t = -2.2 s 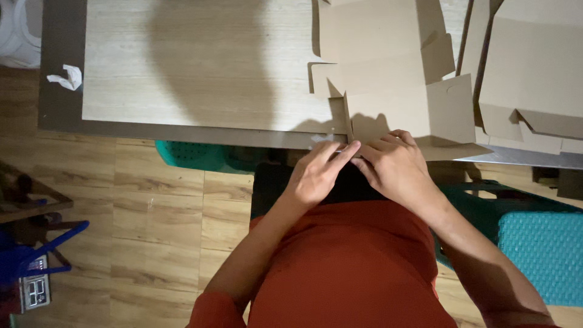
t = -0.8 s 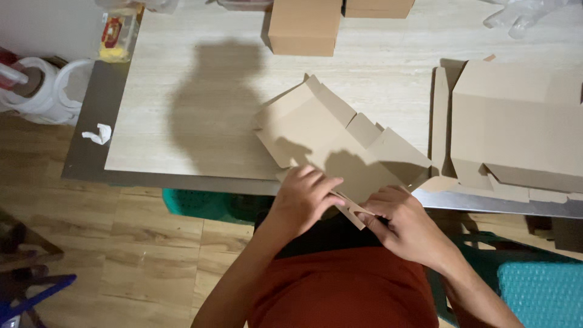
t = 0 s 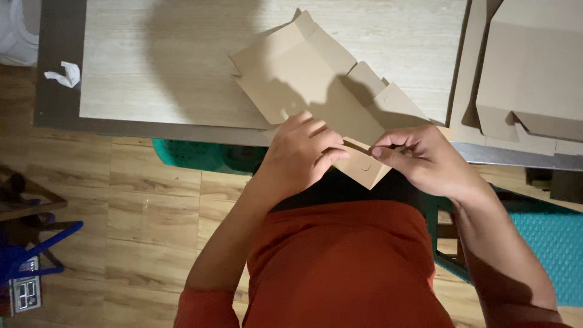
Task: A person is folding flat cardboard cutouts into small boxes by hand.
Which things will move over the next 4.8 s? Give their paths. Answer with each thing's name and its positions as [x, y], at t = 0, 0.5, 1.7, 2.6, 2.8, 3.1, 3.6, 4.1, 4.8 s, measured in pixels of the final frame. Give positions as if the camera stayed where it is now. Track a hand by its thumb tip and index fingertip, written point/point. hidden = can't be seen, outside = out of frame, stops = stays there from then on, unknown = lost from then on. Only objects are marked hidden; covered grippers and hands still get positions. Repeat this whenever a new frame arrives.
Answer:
brown cardboard box cutout: [326, 98] [318, 106] [303, 123] [307, 125] [307, 125] [308, 124] [304, 126] [287, 122] [288, 122]
left hand: [348, 152]/[341, 147] [346, 164]/[337, 168] [359, 136]/[360, 128] [357, 139]/[363, 138] [360, 143]/[366, 141] [363, 143]/[369, 140] [362, 142]/[371, 136] [341, 111]/[341, 106] [349, 116]/[343, 110]
right hand: [374, 152]/[374, 168] [363, 159]/[367, 169] [383, 139]/[381, 149] [378, 135]/[379, 147] [378, 136]/[379, 148] [377, 136]/[379, 150] [376, 130]/[375, 144] [354, 155]/[369, 140] [336, 152]/[333, 136]

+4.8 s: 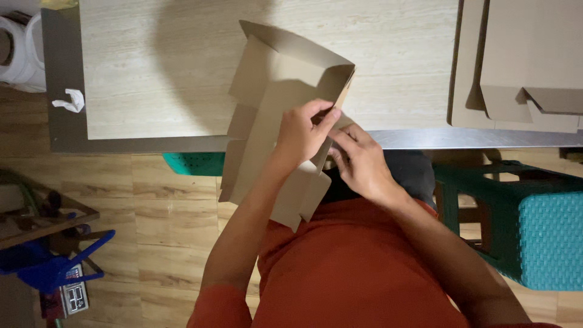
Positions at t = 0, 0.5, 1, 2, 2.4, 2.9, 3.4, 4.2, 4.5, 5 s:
brown cardboard box cutout: [278, 126] [279, 121] [271, 116] [276, 127] [276, 126] [281, 128] [285, 113] [294, 102] [290, 102] [298, 98]
left hand: [340, 113]/[334, 106] [315, 154]/[310, 160] [304, 124]/[301, 135] [321, 141]/[322, 125] [326, 136]/[323, 129] [329, 138]/[336, 127] [331, 134]/[335, 122] [332, 131]/[337, 126] [338, 136]/[335, 133] [318, 163]/[316, 161]
right hand: [331, 150]/[325, 135] [323, 141]/[329, 120] [328, 130]/[338, 119] [330, 131]/[336, 128] [333, 132]/[340, 130] [335, 134]/[341, 132] [335, 139]/[343, 134] [336, 136]/[345, 128] [348, 141]/[343, 129] [365, 146]/[361, 151]

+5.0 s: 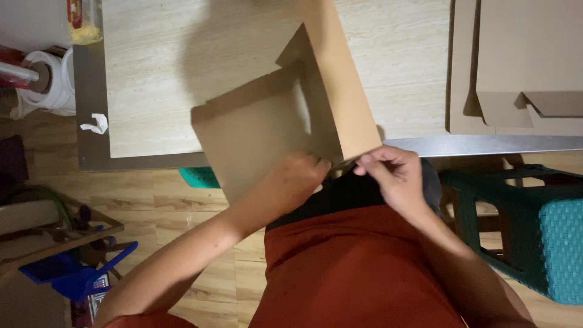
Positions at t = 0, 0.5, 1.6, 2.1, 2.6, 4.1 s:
brown cardboard box cutout: [296, 114] [319, 116] [318, 101] [317, 102] [313, 119] [309, 114]
left hand: [318, 175]/[317, 173] [290, 174]/[287, 177] [322, 159]/[319, 142] [368, 169]/[364, 171] [331, 150]/[323, 170] [352, 128]/[346, 127]
right hand: [362, 158]/[359, 162] [415, 110]/[418, 114] [387, 122]/[397, 141] [384, 116]/[390, 131] [387, 112]/[391, 124] [356, 137]/[363, 127]

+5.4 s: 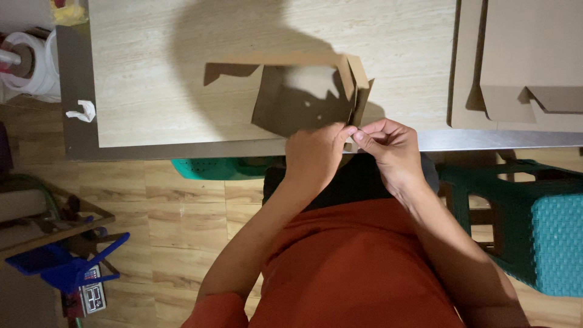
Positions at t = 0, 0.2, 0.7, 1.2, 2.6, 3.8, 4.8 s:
brown cardboard box cutout: [305, 102] [306, 104] [305, 103] [314, 103] [311, 118] [311, 94] [344, 92]
left hand: [353, 130]/[343, 128] [359, 136]/[348, 136] [343, 152]/[343, 128] [355, 144]/[346, 132] [337, 102]/[330, 107] [365, 117]/[350, 129] [327, 112]/[320, 108]
right hand: [352, 132]/[359, 132] [354, 131]/[359, 131] [346, 134]/[346, 138] [361, 120]/[370, 112] [367, 116]/[376, 96] [350, 116]/[357, 112] [405, 81]/[400, 90]

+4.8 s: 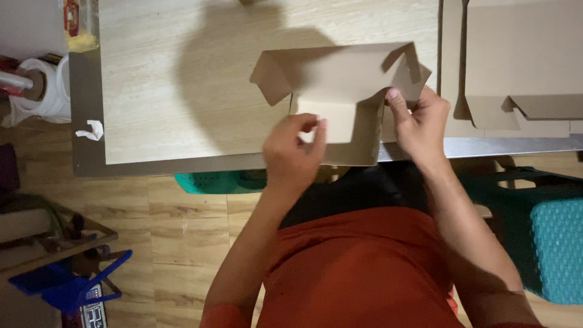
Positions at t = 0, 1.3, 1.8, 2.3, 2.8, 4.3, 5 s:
brown cardboard box cutout: [339, 105] [325, 112] [324, 108] [335, 112] [340, 114] [320, 202] [328, 203]
left hand: [322, 122]/[316, 119] [313, 138]/[284, 128] [318, 134]/[296, 116] [328, 148]/[299, 117] [331, 156]/[295, 109] [318, 204]/[315, 217] [338, 224]/[320, 233]
right hand: [396, 92]/[392, 101] [342, 79]/[354, 47] [280, 138]/[281, 136] [311, 152]/[307, 160] [308, 158]/[304, 165] [337, 229]/[340, 222] [345, 238]/[351, 242]

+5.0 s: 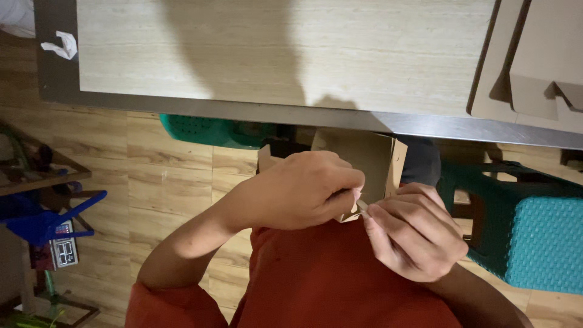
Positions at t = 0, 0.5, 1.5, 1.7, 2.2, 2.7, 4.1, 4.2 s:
brown cardboard box cutout: [351, 169] [352, 169] [356, 169] [355, 173] [360, 168] [385, 106] [343, 102] [343, 102]
left hand: [358, 193]/[335, 200] [361, 195]/[340, 203] [372, 183]/[351, 195] [378, 191]/[352, 200] [345, 219]/[337, 232] [312, 207]/[301, 219] [342, 91]/[344, 93] [344, 94]/[344, 96]
right hand: [364, 209]/[371, 214] [369, 212]/[370, 212] [371, 202]/[369, 191] [371, 208]/[380, 214] [395, 219]/[400, 209] [414, 68]/outside [397, 93]/[391, 81] [396, 94]/[390, 85]

